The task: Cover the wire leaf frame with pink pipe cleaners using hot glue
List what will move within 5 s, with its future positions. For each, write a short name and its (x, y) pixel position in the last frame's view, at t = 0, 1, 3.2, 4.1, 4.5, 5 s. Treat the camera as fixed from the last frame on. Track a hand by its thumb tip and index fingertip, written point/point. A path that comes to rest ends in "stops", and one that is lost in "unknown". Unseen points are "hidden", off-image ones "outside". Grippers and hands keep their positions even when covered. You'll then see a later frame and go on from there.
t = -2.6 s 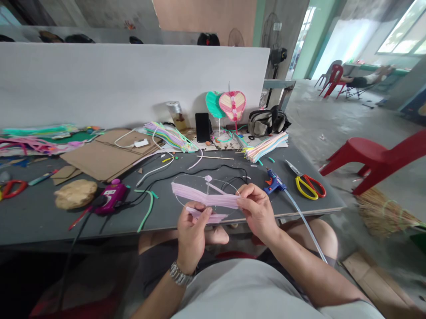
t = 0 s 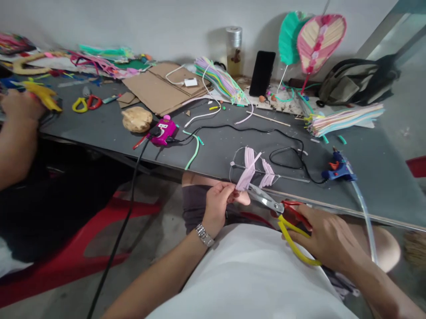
wire leaf frame with pink pipe cleaners: (252, 169) (253, 170) (256, 171) (244, 169) (245, 169) (247, 144)
scissors with yellow and red handles: (283, 215) (279, 206) hidden (383, 179) stops
short pink pipe cleaner: (250, 167) (251, 171) (253, 177) (259, 186) (263, 192) (293, 179)
left hand: (237, 185)/(235, 189) (238, 186)/(236, 189) (252, 191)/(249, 193) (257, 190)/(257, 193) (246, 188)/(246, 191) (231, 178)/(229, 173)
right hand: (287, 228)/(295, 222) (280, 215)/(293, 210) unknown

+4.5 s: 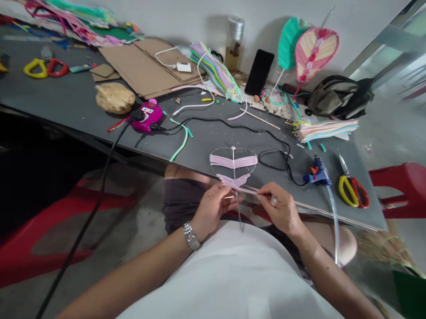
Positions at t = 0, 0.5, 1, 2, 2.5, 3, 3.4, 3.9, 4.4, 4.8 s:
wire leaf frame with pink pipe cleaners: (234, 167) (240, 142) (244, 148) (261, 164) (260, 166) (263, 169) (265, 167) (276, 175) (250, 165) (240, 162)
short pink pipe cleaner: (249, 191) (279, 180) (254, 194) (256, 194) (250, 193) (248, 197) (249, 197) (256, 212) (234, 210) (232, 210)
left hand: (234, 185)/(233, 189) (220, 174)/(218, 169) (241, 182)/(236, 181) (250, 186)/(243, 194) (248, 185)/(241, 194) (247, 185)/(241, 190) (246, 183)/(241, 185) (252, 187)/(247, 190) (252, 190)/(246, 190) (253, 191)/(243, 194)
right hand: (259, 194)/(257, 197) (291, 196)/(291, 196) (272, 205)/(269, 204) (263, 197)/(257, 197) (259, 200)/(255, 202) (256, 204)/(252, 213) (256, 207)/(253, 212) (255, 196)/(248, 203) (256, 185)/(251, 184) (260, 187)/(256, 186)

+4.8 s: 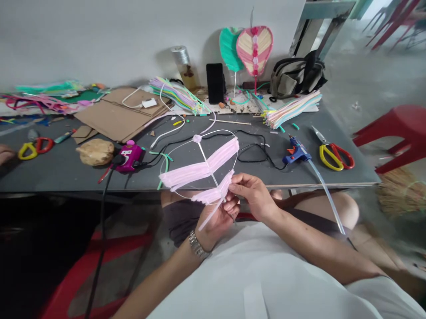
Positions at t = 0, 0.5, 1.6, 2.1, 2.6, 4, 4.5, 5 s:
wire leaf frame with pink pipe cleaners: (210, 170) (218, 169) (220, 172) (223, 176) (222, 176) (219, 175) (218, 175) (216, 176)
short pink pipe cleaner: (211, 214) (232, 209) (247, 186) (233, 211) (233, 214) (232, 212) stops
left hand: (232, 190)/(225, 197) (194, 178)/(231, 185) (240, 190)/(240, 191) (242, 191)/(241, 192) (241, 196)/(237, 202) (238, 190)/(235, 200) (239, 193)/(232, 203) (238, 191)/(232, 203)
right hand: (229, 186)/(231, 186) (240, 181)/(244, 183) (259, 170)/(262, 175) (243, 188)/(248, 190) (239, 193)/(243, 191) (240, 188)/(244, 190) (242, 191)/(239, 192) (240, 191)/(237, 194)

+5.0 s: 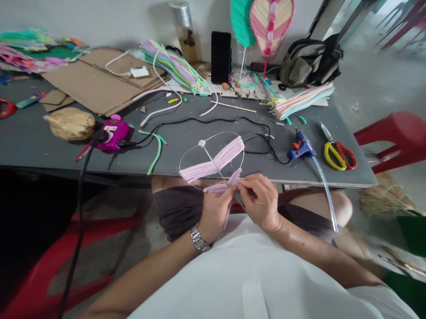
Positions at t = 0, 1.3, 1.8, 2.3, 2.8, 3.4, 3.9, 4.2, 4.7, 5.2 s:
wire leaf frame with pink pipe cleaners: (216, 166) (215, 165) (205, 162) hidden hidden (200, 162) (200, 162) stops
blue hot glue gun: (302, 148) (302, 148) (302, 148) (302, 148) (309, 144) (280, 184) (254, 203) (257, 205) (259, 207) (258, 210)
short pink pipe cleaner: (229, 207) (229, 209) (220, 205) hidden hidden (218, 204) (222, 206) (225, 208) (225, 211) (225, 211)
left hand: (240, 184)/(232, 195) (241, 186)/(235, 191) (229, 184)/(223, 200) unknown
right hand: (242, 184)/(238, 187) (240, 182)/(241, 189) (292, 159)/(288, 165) (315, 155)/(322, 151) (313, 135)/(310, 143) (262, 195)/(260, 190) (253, 205)/(258, 208) (261, 202)/(262, 208) (264, 204)/(266, 210) (260, 206)/(266, 211)

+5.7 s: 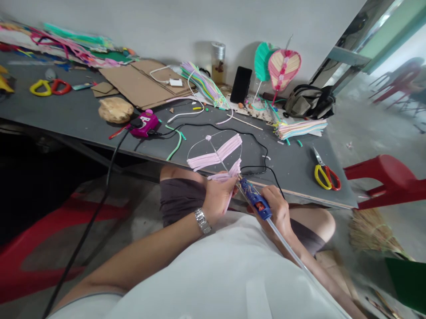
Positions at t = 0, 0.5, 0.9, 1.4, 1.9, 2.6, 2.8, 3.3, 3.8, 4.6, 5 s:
wire leaf frame with pink pipe cleaners: (220, 157) (219, 157) (215, 157) (219, 157) (229, 161) (224, 161) (224, 161) (224, 160) (227, 164) (222, 158) (222, 160)
blue hot glue gun: (255, 198) (258, 196) (306, 170) (297, 168) stops
short pink pipe cleaner: (230, 197) (229, 197) (226, 196) (229, 197) (240, 183) (237, 182) (237, 182) (237, 182) (238, 182) (234, 182) (234, 183)
left hand: (245, 175)/(230, 182) (244, 176)/(229, 182) (240, 177)/(228, 186) (241, 180)/(231, 187) (241, 187)/(237, 190) (240, 185)/(234, 188) (240, 185)/(234, 187) (238, 186)/(233, 189) (237, 185)/(236, 187) (240, 183)/(233, 182) (239, 184)/(232, 183)
right hand: (256, 202)/(261, 207) (253, 200)/(257, 203) (291, 172)/(292, 178) (275, 174)/(277, 173) (246, 179)/(249, 184) (239, 179)/(242, 183) stops

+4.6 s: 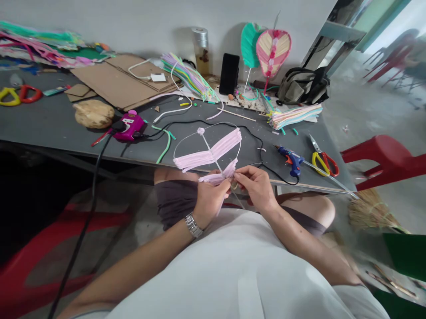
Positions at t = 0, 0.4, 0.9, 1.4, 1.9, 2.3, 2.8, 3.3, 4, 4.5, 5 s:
short pink pipe cleaner: (228, 180) (228, 180) (229, 181) (222, 193) (225, 199) (226, 202) (223, 198) (228, 191) (229, 192) (235, 190) (236, 172)
right hand: (233, 174)/(233, 176) (232, 176)/(233, 179) (233, 176)/(233, 179) (234, 173)/(231, 175) (235, 177)/(235, 179) (235, 179)/(238, 181) (234, 179)/(235, 183) (228, 195)/(230, 200) (231, 193)/(236, 199) (235, 193)/(239, 194) (237, 173)/(239, 175)

